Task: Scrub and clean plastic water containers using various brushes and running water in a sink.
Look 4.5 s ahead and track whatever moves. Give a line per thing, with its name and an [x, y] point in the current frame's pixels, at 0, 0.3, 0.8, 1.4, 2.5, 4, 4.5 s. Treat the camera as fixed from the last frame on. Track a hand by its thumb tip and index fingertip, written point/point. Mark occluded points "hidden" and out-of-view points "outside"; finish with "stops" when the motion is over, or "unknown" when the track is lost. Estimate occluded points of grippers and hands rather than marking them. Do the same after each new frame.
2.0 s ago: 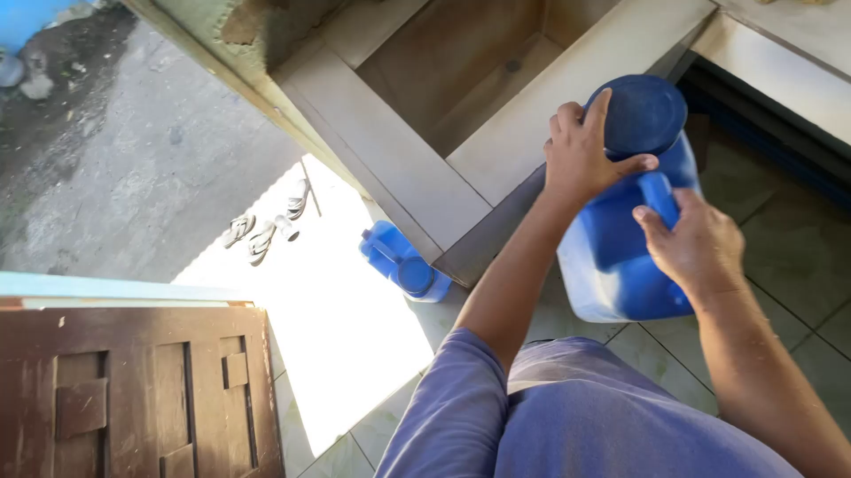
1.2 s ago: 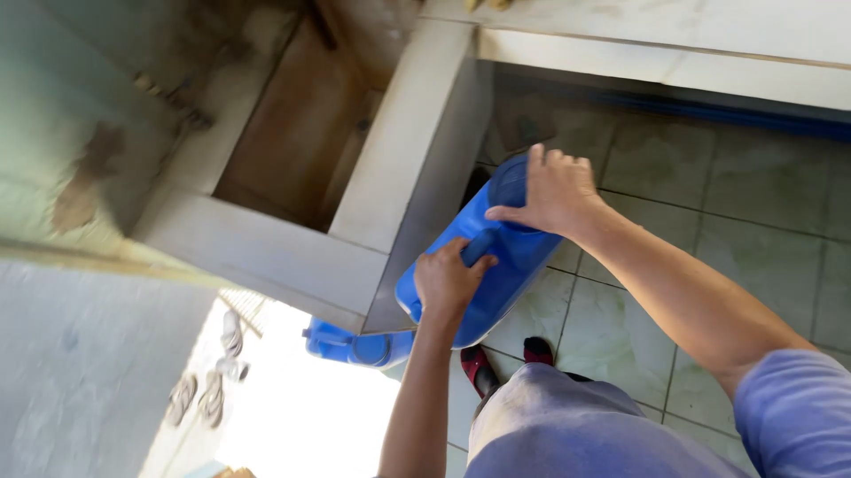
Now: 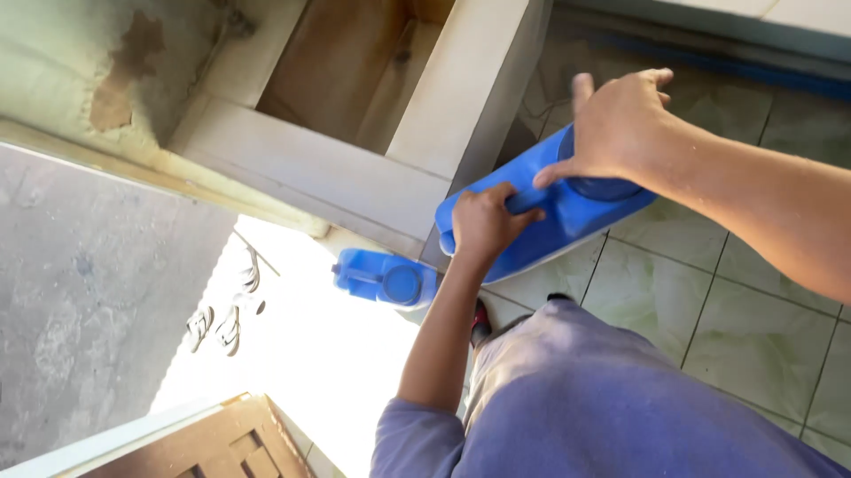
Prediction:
large blue plastic jerrycan: [548, 212] [547, 213] [543, 210] [554, 213] [568, 200] [407, 39] [443, 34]
round dark blue screw lid: [605, 162] [613, 162] [599, 148] [609, 166] [412, 188] [376, 267] [376, 267]
left hand: [541, 216]/[513, 203] [552, 222]/[521, 212] [551, 221]/[519, 209] [551, 228]/[522, 213] [552, 224]/[534, 215] [397, 55]/[370, 62] [430, 13]/[412, 45]
right hand: [550, 191]/[577, 98] [530, 172]/[530, 94] [623, 199]/[544, 134] [609, 233]/[549, 128] [403, 231]/[389, 144] outside outside

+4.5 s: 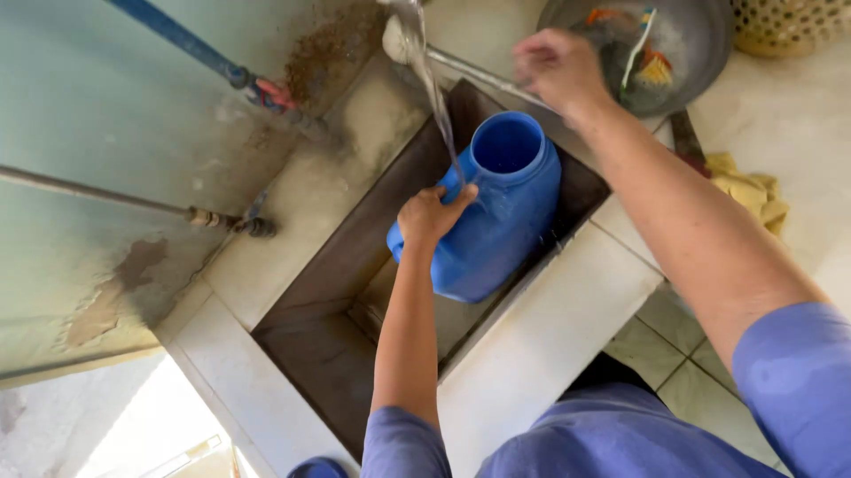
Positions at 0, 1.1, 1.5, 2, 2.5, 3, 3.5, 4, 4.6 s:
large blue plastic jerrycan: [489, 212] [430, 232] [396, 275] [447, 219] [450, 240] [450, 243] [454, 243] [449, 242] [475, 231]
steel wool scrubber: [622, 73] [435, 154] [407, 192] [392, 223] [464, 181] [457, 199] [445, 201] [488, 193] [463, 211]
left hand: [478, 191]/[446, 196] [426, 176]/[426, 193] [423, 222]/[425, 228] [380, 252]/[396, 253] [369, 254]/[389, 262] [379, 237]/[400, 266] [379, 238]/[395, 248] [425, 269]/[424, 264] [391, 253]/[414, 257]
right hand: [521, 60]/[517, 52] [433, 156]/[439, 146] [409, 201]/[408, 172] [392, 235]/[400, 225] [449, 195]/[449, 189] [444, 196]/[446, 177] [434, 204]/[432, 193] [478, 188]/[488, 189] [407, 214]/[412, 210]

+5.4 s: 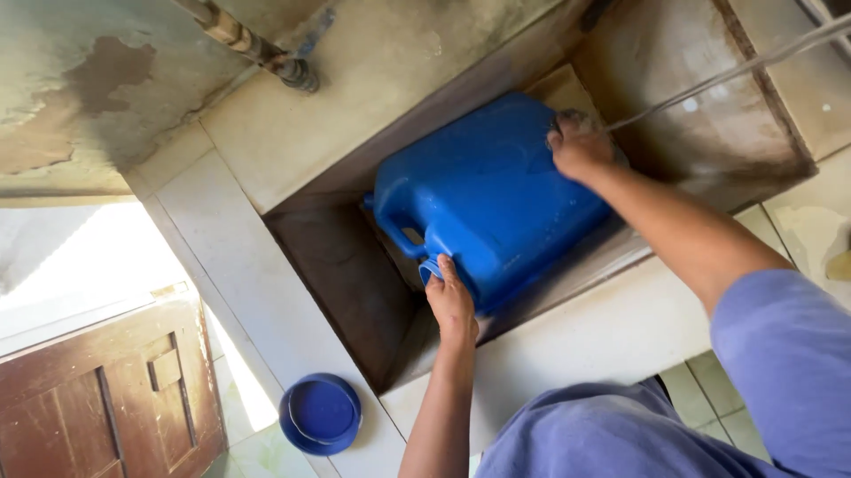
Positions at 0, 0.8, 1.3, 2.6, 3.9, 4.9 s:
large blue plastic jerrycan: [489, 193] [503, 202] [511, 191] [491, 196] [531, 198] [496, 214]
steel wool scrubber: [574, 130] [474, 172] [510, 203] [519, 147] [541, 263] [760, 47]
left hand: [442, 257]/[459, 270] [459, 248]/[467, 258] [460, 238]/[468, 246] [454, 250]/[460, 257] [444, 240]/[484, 234] [428, 187]/[439, 195]
right hand: [549, 132]/[556, 118] [473, 200]/[460, 171] [507, 224]/[511, 216] [459, 155]/[449, 135] [504, 276]/[494, 269] outside

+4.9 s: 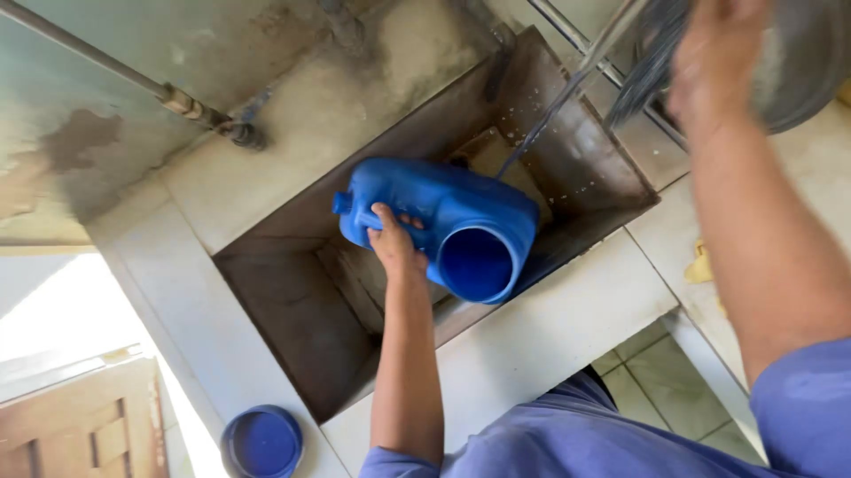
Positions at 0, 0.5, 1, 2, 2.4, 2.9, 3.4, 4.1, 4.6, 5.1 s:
large blue plastic jerrycan: [445, 223] [452, 230] [380, 336] [470, 224] [442, 255] [475, 232] [503, 228] [522, 216] [468, 239] [456, 238]
steel wool scrubber: [652, 66] [714, 70] [643, 94] [473, 153] [481, 216] [528, 165] [572, 138] [437, 212] [468, 213] [499, 182]
left hand: [379, 199]/[391, 207] [295, 199]/[356, 198] outside/[169, 283] [412, 186]/[417, 217] [409, 224]/[403, 246] [410, 235]/[405, 255] [395, 243]/[408, 264] [392, 234]/[409, 246] [352, 238]/[371, 240] [349, 234]/[369, 246]
right hand: [672, 19]/[663, 12] [689, 37]/[721, 27] unknown

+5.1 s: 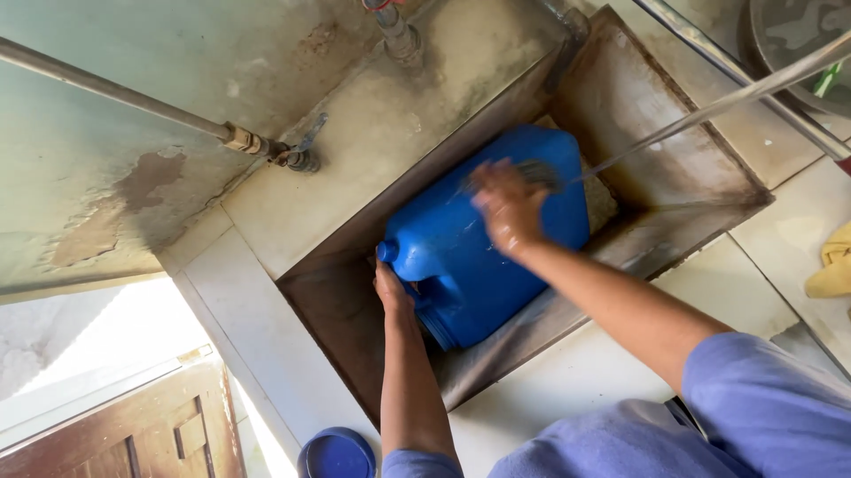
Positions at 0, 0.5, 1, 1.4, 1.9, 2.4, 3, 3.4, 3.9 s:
large blue plastic jerrycan: [485, 239] [500, 233] [484, 222] [496, 223] [518, 208] [479, 219] [470, 217] [555, 224] [494, 211]
steel wool scrubber: [525, 177] [526, 160] [503, 175] [480, 210] [476, 203] [531, 160] [538, 170] outside [675, 1]
green and white toothbrush: [830, 77] [830, 77] [830, 77] [830, 77] [830, 77] [830, 77] [830, 77] [830, 77] [780, 8]
left hand: [376, 247]/[398, 256] [394, 239]/[416, 250] [443, 255]/[433, 262] [426, 268]/[422, 268] [423, 260]/[444, 259] [424, 223]/[455, 219] [429, 219]/[441, 215] [590, 222]/[561, 180] [551, 195]/[510, 191]
right hand: [493, 196]/[485, 179] [485, 190]/[479, 182] [491, 181]/[490, 175] [454, 244]/[438, 229] [455, 267]/[452, 265] [529, 187]/[524, 181] [567, 174]/[558, 166] outside [752, 48]/[770, 2]

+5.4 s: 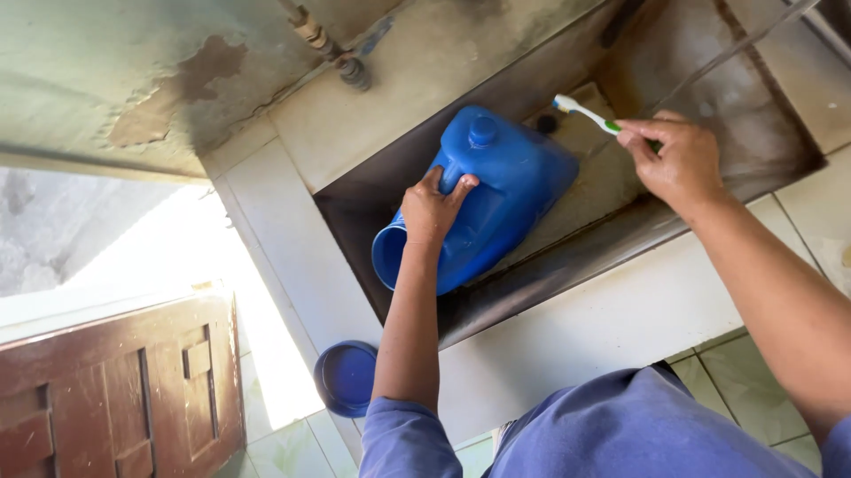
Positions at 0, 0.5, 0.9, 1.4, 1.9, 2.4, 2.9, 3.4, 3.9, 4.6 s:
large blue plastic jerrycan: [476, 197] [459, 211] [477, 202] [472, 221] [498, 210] [489, 192] [498, 187] [501, 180] [511, 178] [526, 161]
green and white toothbrush: [605, 123] [500, 169] [510, 215] [530, 201] [581, 201] [601, 165] [594, 158] [591, 136] [634, 104] [697, 112]
left hand: [478, 176]/[445, 185] [474, 167]/[447, 198] [467, 165]/[446, 192] [490, 175]/[464, 198] [582, 200]/[536, 207] [574, 222]/[524, 206] [585, 231]/[534, 199] [579, 234]/[540, 192] [594, 162]/[544, 144] [599, 134]/[535, 123]
right hand: [613, 138]/[610, 132] [514, 194]/[521, 201] [529, 218]/[527, 217] [546, 208]/[550, 204] [605, 226]/[608, 209] [647, 155]/[632, 152] [602, 140]/[606, 143] [604, 138]/[611, 133] [668, 105]/[655, 108] [664, 136]/[653, 117]

